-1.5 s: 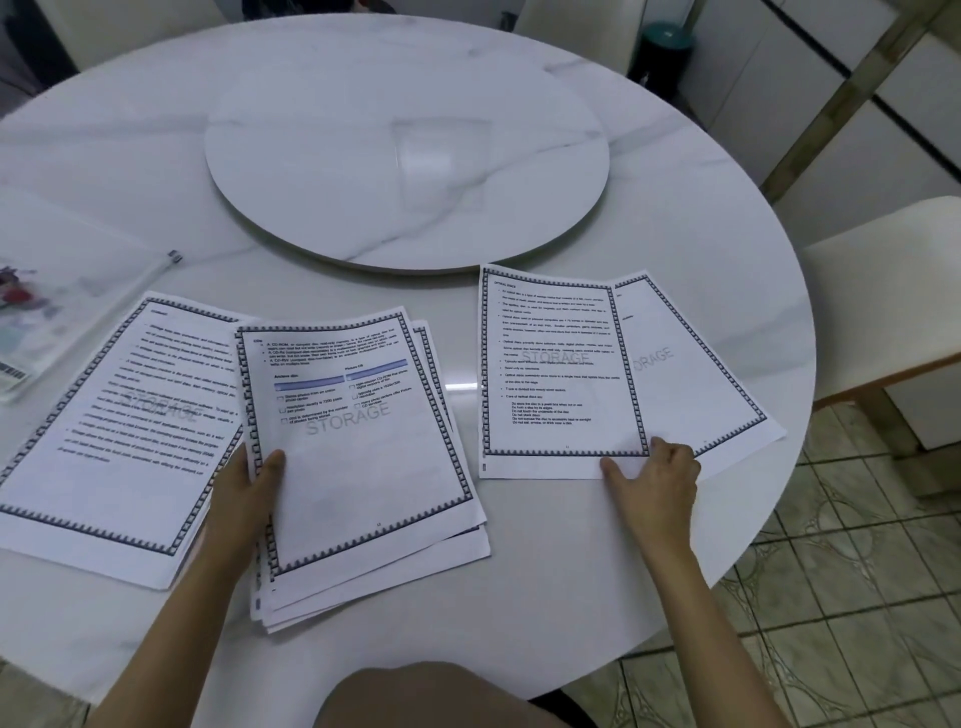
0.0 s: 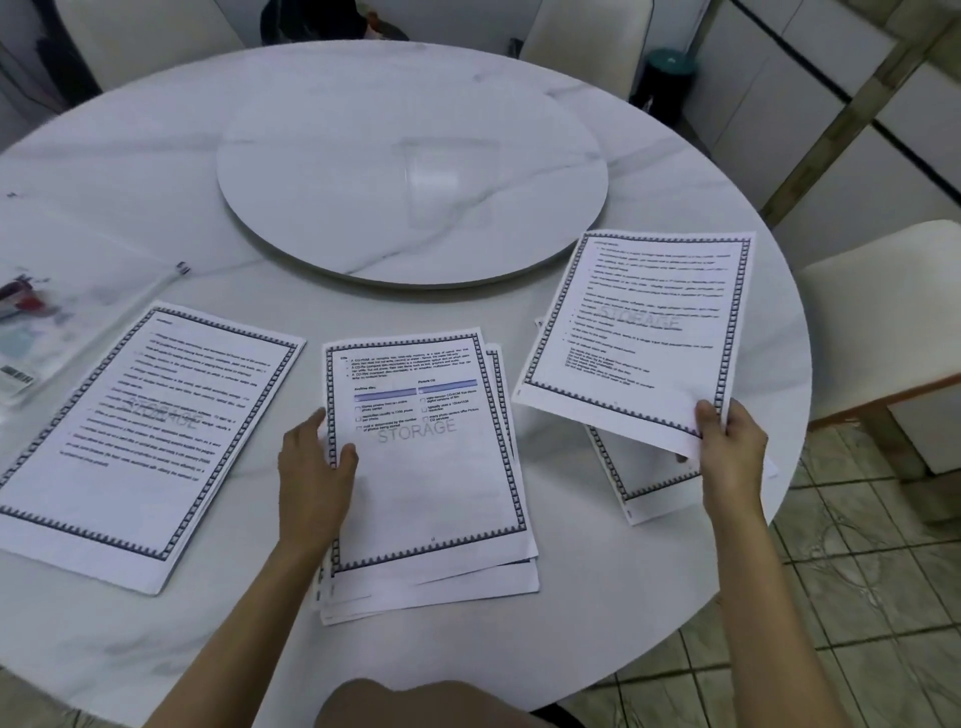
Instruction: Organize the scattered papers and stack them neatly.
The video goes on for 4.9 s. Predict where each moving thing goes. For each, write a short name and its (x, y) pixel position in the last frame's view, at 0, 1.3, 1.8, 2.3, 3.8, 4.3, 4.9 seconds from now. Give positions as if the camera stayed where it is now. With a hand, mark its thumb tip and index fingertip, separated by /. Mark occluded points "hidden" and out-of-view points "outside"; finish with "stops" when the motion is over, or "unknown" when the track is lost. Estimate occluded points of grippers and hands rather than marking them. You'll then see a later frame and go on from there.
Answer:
text-filled sheet with bullet points: (643, 330) (468, 422) (482, 410) (458, 412) (158, 436) hidden hidden
mostly blank sheet with short list: (646, 477) (639, 403) (661, 391) (656, 347) (347, 367) (255, 473) (215, 491)
sheet with blue table: (423, 453) (366, 406) stops
left hand: (349, 444)/(322, 406) (413, 441)/(410, 427) (431, 431)/(424, 415) (408, 436)/(404, 421) (131, 462)/(141, 442) (171, 491)/(188, 474) (126, 515)/(140, 499)
right hand: (704, 400)/(692, 391) (691, 434)/(732, 415) (716, 427)/(744, 417) (737, 381)/(730, 378) (438, 403)/(429, 404) (349, 473)/(340, 466) (482, 462)/(528, 455)

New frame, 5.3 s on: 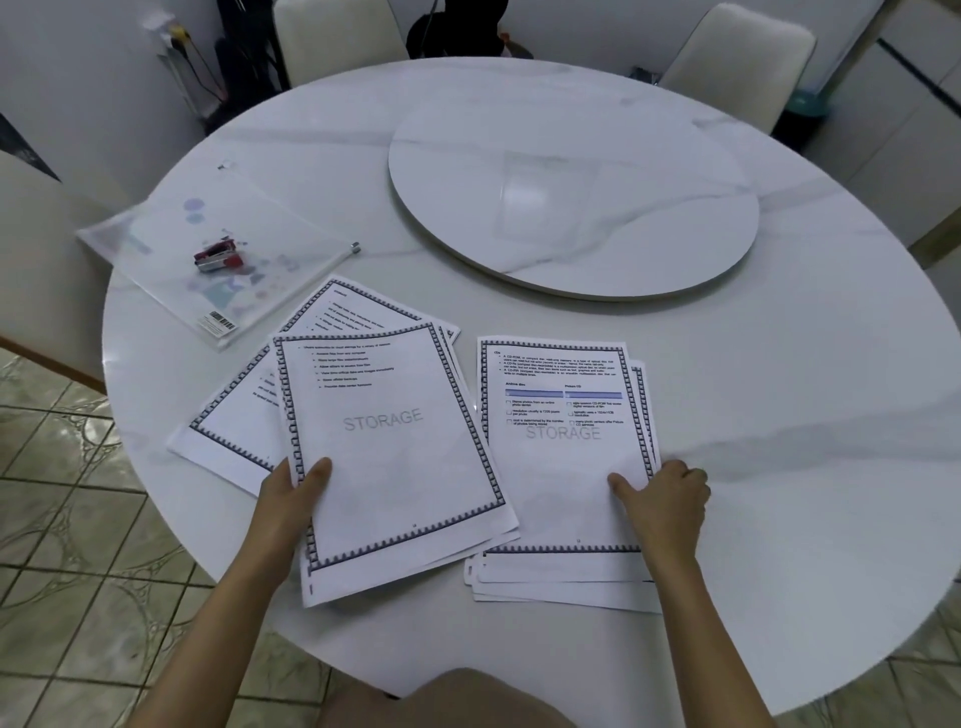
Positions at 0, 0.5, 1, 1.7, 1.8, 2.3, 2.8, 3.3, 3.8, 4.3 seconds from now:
mostly blank sheet with short list: (390, 453) (391, 451) (403, 441) (486, 465) (493, 465) (498, 470) (508, 469) stops
sheet with blue table: (563, 453) (560, 450) (645, 444) (747, 441) (751, 441) (760, 438) (757, 423) (822, 411) (848, 412) (834, 438)
left hand: (324, 457)/(329, 444) (326, 452)/(330, 440) (342, 442)/(341, 431) (434, 472)/(433, 459) (441, 474)/(442, 465) (435, 462)/(391, 440) (623, 431)/(611, 420) (628, 419)/(624, 447) (621, 420)/(628, 437) (649, 439)/(641, 436)
right hand: (612, 477)/(668, 478) (617, 471)/(641, 465) (720, 467)/(727, 464) (811, 451)/(821, 449) (818, 448)/(821, 447) (819, 444)/(814, 441) (804, 446)/(799, 435) (818, 424)/(814, 421) (835, 418)/(810, 415) (782, 434)/(789, 430)

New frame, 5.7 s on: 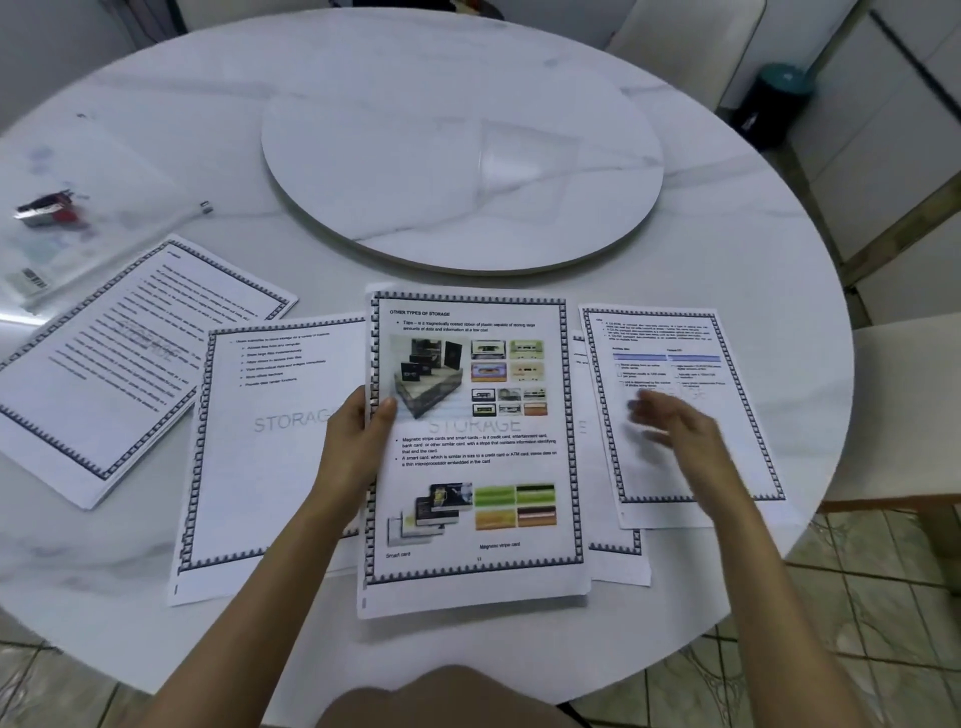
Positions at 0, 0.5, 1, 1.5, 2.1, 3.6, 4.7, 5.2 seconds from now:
sheet with cassette and colorful card pictures: (475, 443) (594, 404) (684, 420) (673, 418) (675, 415) (675, 415) hidden hidden
sheet with two photos: (604, 495) (604, 495) (604, 495) (545, 445) (508, 427) (635, 392) (665, 411) (665, 411)
sheet with card reader and device pictures: hidden hidden (466, 370) (466, 370) (424, 343) (441, 440) (473, 445) (482, 456)
left hand: (390, 393)/(399, 382) (453, 384)/(457, 384) (453, 426)/(446, 413) (482, 434)/(461, 409) (433, 412)/(429, 394) (362, 407)/(372, 401) (401, 414)/(413, 405) (310, 420)/(322, 405)
right hand: (647, 391)/(633, 393) (678, 382)/(675, 385) (758, 412)/(759, 408) (653, 430)/(661, 409) (657, 428)/(664, 407) (718, 381)/(723, 372) (522, 426)/(540, 403) (521, 449)/(550, 411)

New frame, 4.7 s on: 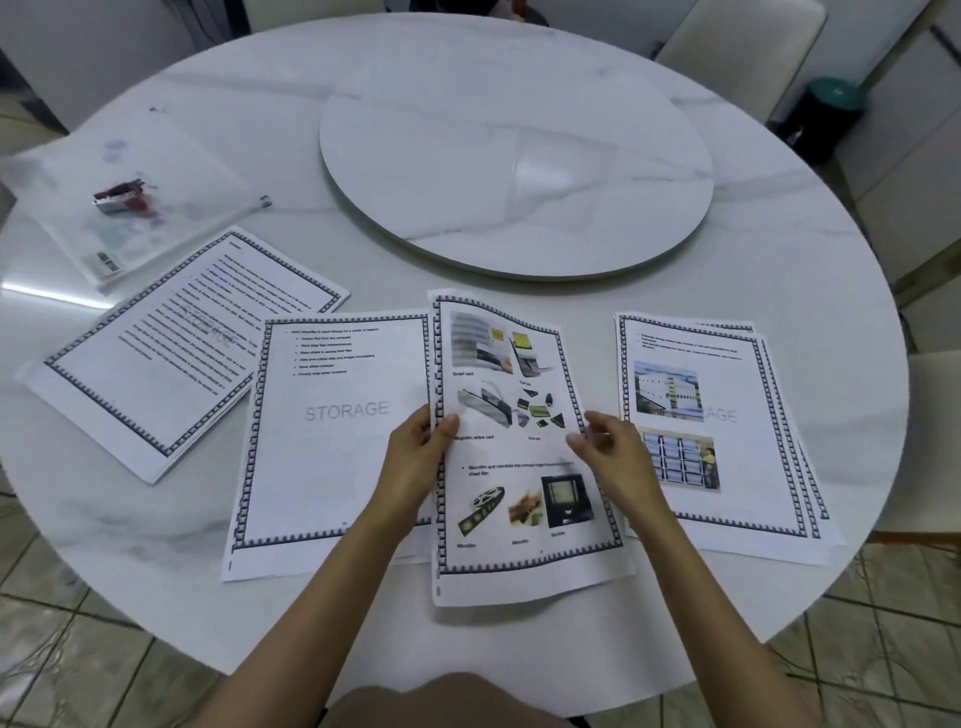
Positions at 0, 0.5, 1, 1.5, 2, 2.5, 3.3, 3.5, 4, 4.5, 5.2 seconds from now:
mostly blank sheet with short list: (338, 435) (338, 435) (338, 435) (360, 439) (321, 411) (275, 399) (271, 388) (267, 387) (304, 411) (326, 416) (338, 420)
sheet with two photos: (712, 428) (712, 428) (712, 428) (712, 428) (712, 428) (712, 428) (712, 428) (712, 428) (703, 421) (694, 421) (560, 423)
sheet with card reader and device pictures: (518, 447) (523, 459) (535, 444) (535, 444) (525, 441) (524, 440) (491, 430) (465, 422) (436, 422) stops
left hand: (452, 412)/(464, 403) (365, 411)/(375, 398) (244, 423)/(228, 410) (274, 417)/(280, 409) (232, 390)/(239, 376) (182, 381)/(188, 366) (175, 363)/(188, 351) (171, 361)/(185, 353) (216, 371)/(228, 361) (242, 373)/(235, 359) (239, 375)/(240, 357)
right hand: (567, 432)/(584, 410) (563, 455)/(593, 419) (579, 456)/(597, 429) (575, 454)/(593, 428) (553, 457)/(611, 440) (547, 452)/(632, 448) (588, 441)/(587, 440) (561, 435)/(571, 420) (622, 463)/(657, 448) (644, 485)/(643, 488) (495, 453)/(491, 447)

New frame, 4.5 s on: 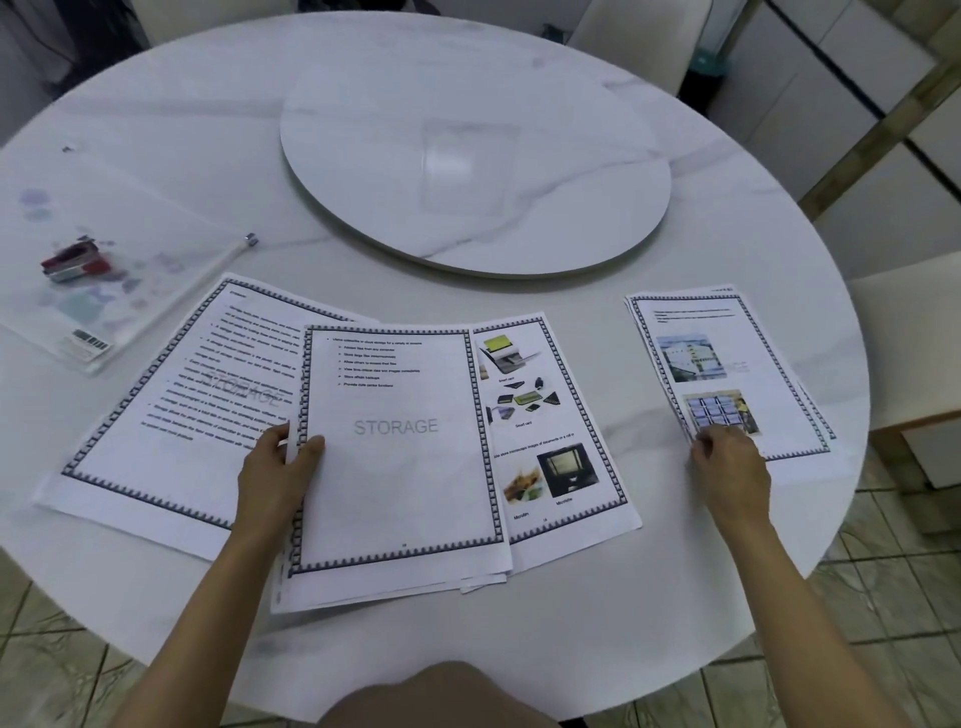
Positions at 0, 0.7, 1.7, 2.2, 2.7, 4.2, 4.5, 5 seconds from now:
sheet with cassette and colorful card pictures: hidden (737, 389) (737, 389) (724, 390) (728, 390) (730, 377) (764, 344) (781, 319)
sheet with two photos: (724, 378) (631, 407) (627, 411) (627, 411) (634, 411) (634, 408) (633, 405) (625, 405)
left hand: (317, 431)/(291, 418) (315, 434)/(302, 415) (478, 427)/(478, 411) (557, 430)/(532, 416) (559, 429)/(525, 417) (553, 428)/(549, 422) (552, 426)/(544, 415) (548, 423)/(540, 409)
right hand: (706, 444)/(703, 447) (590, 449)/(582, 444) (790, 455)/(818, 446) (773, 448)/(822, 435) (771, 445)/(812, 430) (835, 411)/(819, 405) (882, 395)/(866, 385) (908, 379)/(897, 367)

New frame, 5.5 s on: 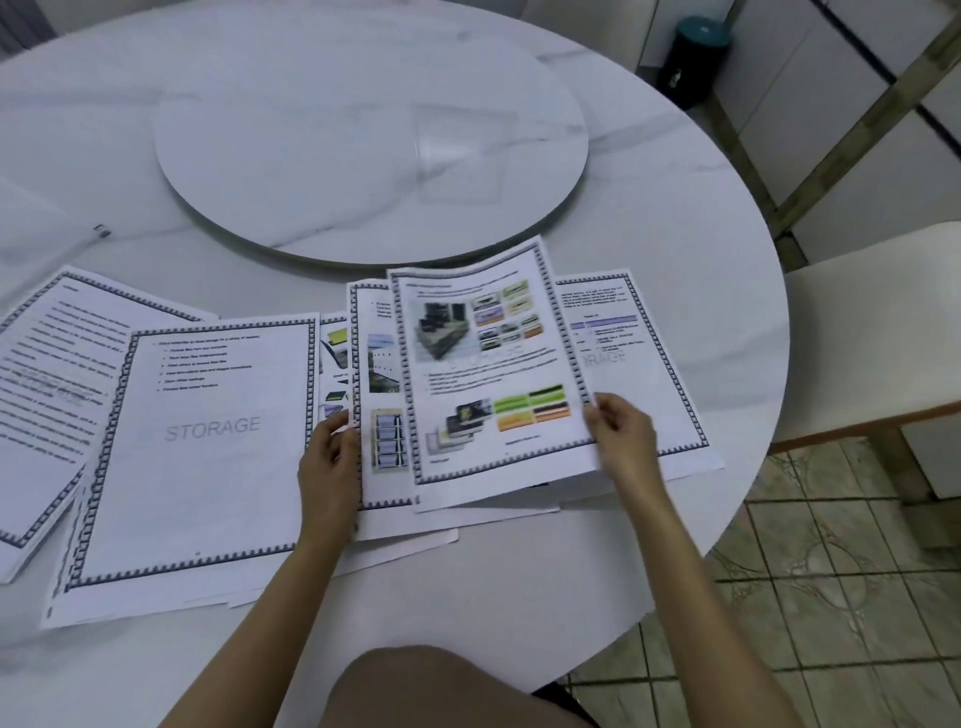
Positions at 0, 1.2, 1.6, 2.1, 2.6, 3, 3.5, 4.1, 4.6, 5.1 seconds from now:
mostly blank sheet with short list: (204, 456) (204, 456) (204, 456) (204, 456) (227, 451) (233, 451) (241, 441) (199, 362) (286, 458) (281, 448)
sheet with blue table: (631, 368) (604, 383) (615, 387) (686, 361) (663, 311) (509, 363) (470, 417) (417, 424) (371, 522) (265, 594)
sheet with cassette and colorful card pictures: (490, 375) (445, 398) (460, 400) (235, 469) stops
sheet with two photos: (384, 405) (519, 501) (538, 511) (408, 375) stops
left hand: (350, 428)/(354, 409) (362, 430)/(358, 411) (375, 426)/(373, 407) (367, 420)/(367, 401) (103, 500)/(79, 490) (90, 496)/(64, 485) (109, 466)/(115, 444) (33, 406)/(58, 386) (171, 481)/(179, 466) (177, 480)/(187, 458)
right hand: (584, 407)/(578, 400) (653, 420)/(718, 415) (672, 419)/(709, 400) (776, 372)/(772, 377) (745, 368)/(732, 390) (587, 407)/(575, 414) (542, 465)/(533, 478) (465, 476)/(454, 468) (380, 485)/(357, 489) (413, 480)/(410, 465)

